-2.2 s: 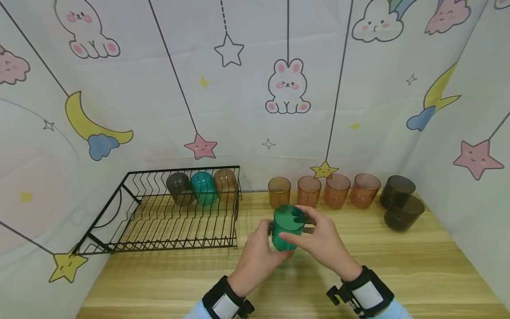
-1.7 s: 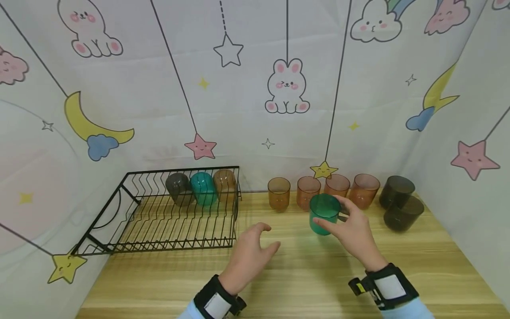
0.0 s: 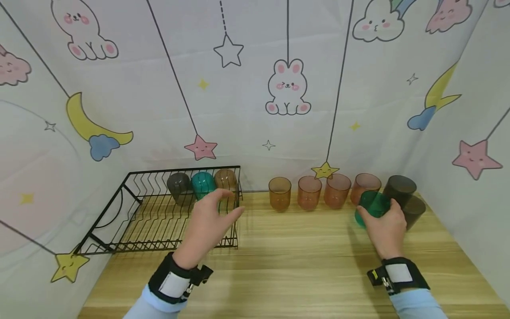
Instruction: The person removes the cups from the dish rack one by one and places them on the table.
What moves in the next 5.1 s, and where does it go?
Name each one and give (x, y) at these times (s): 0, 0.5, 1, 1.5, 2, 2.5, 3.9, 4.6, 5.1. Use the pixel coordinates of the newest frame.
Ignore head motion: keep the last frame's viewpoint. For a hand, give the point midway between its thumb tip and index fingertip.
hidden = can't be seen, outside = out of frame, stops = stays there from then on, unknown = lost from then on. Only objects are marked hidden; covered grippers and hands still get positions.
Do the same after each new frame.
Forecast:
dark gray translucent cup: (180, 188) (180, 188) (184, 185) (185, 184) (184, 188) (183, 198) (258, 210) (275, 215) (275, 219)
left hand: (235, 200) (195, 179) (185, 178) (187, 179) (183, 183) (179, 191) (251, 210) (268, 218) (270, 223)
right hand: (370, 201) (364, 197) (298, 224) (286, 237) (283, 240) (286, 238) (291, 227) (289, 219) (288, 217)

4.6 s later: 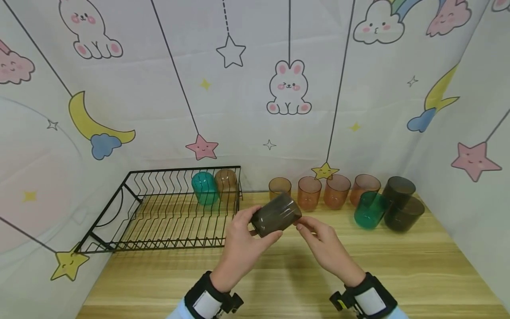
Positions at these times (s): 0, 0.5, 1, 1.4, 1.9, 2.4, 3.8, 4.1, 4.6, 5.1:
dark gray translucent cup: (276, 214) (276, 219) (281, 222) (284, 227) (285, 230) (285, 230) (342, 214) stops
left hand: (268, 218) (271, 223) (277, 228) (279, 231) (282, 235) (282, 235) (270, 231) (270, 232) (273, 233) (237, 197)
right hand: (290, 219) (289, 217) (287, 213) (284, 216) (282, 221) (282, 221) (339, 206) (340, 205) (341, 205) (338, 200)

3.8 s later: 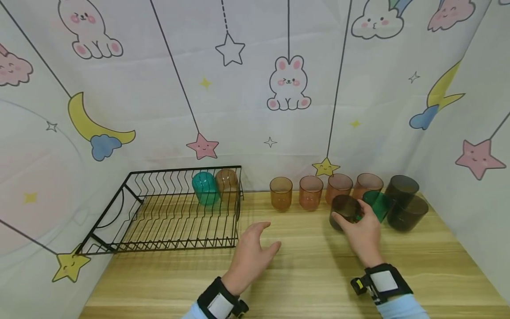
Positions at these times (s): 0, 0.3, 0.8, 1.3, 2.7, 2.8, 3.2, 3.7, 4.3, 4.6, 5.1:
green translucent cup: (206, 189) (206, 189) (206, 189) (206, 189) (211, 186) (212, 187) (213, 188) (211, 189) (206, 197) (202, 202) (204, 190)
left hand: (271, 230) (271, 232) (274, 233) (238, 197) (211, 179) (211, 179) (214, 179) (211, 183) (201, 187) (197, 194) (198, 185)
right hand: (340, 205) (342, 204) (342, 203) (340, 199) (283, 236) (283, 236) (285, 231) (288, 226) (289, 227) (293, 231) (293, 230)

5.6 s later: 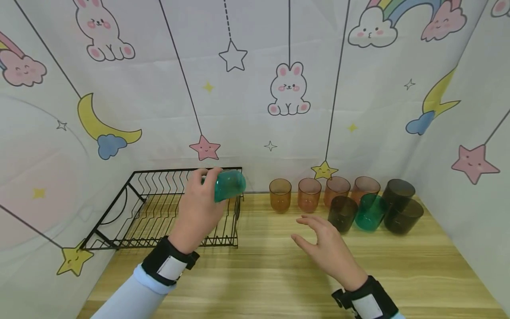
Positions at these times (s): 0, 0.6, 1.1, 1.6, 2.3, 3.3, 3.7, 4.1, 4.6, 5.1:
green translucent cup: (227, 185) (263, 207) (271, 214) (273, 217) (279, 225) (284, 232) (284, 232) (287, 230) (302, 218) (310, 215)
left hand: (222, 186) (255, 208) (263, 216) (266, 221) (274, 229) (281, 236) (281, 235) (278, 234) (266, 221) (264, 222)
right hand: (289, 226) (289, 225) (288, 221) (286, 219) (285, 217) (281, 222) (281, 223) (283, 221) (298, 211) (306, 207)

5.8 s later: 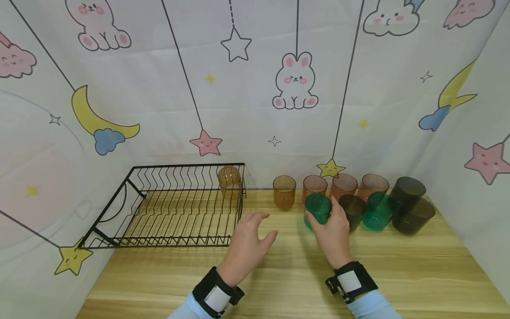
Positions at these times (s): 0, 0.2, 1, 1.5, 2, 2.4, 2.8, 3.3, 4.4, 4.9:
amber translucent cup: (230, 183) (230, 183) (230, 183) (230, 183) (230, 183) (236, 175) (234, 179) (228, 190) (249, 185) (269, 208)
left hand: (269, 221) (267, 218) (234, 176) (231, 175) (231, 171) (230, 175) (228, 177) (222, 186) (238, 188) (257, 212)
right hand: (314, 203) (314, 203) (295, 216) (286, 226) (282, 228) (281, 230) (281, 231) (282, 231) (289, 221) (291, 217)

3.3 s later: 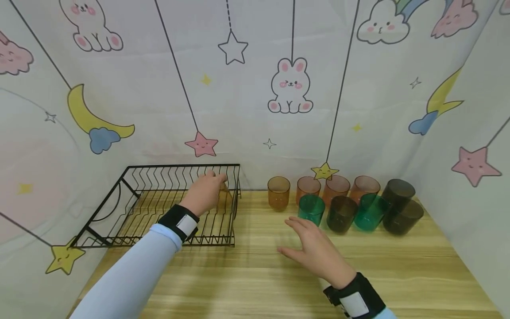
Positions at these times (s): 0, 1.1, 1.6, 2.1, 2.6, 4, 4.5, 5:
amber translucent cup: (222, 191) (243, 184) (263, 208) (271, 215) (272, 218) (277, 227) (277, 230) (278, 225)
left hand: (217, 187) (233, 189) (251, 213) (263, 217) (266, 221) (273, 231) (275, 234) (266, 227)
right hand: (276, 232) (283, 222) (285, 218) (286, 217) (285, 216) (277, 217) stops

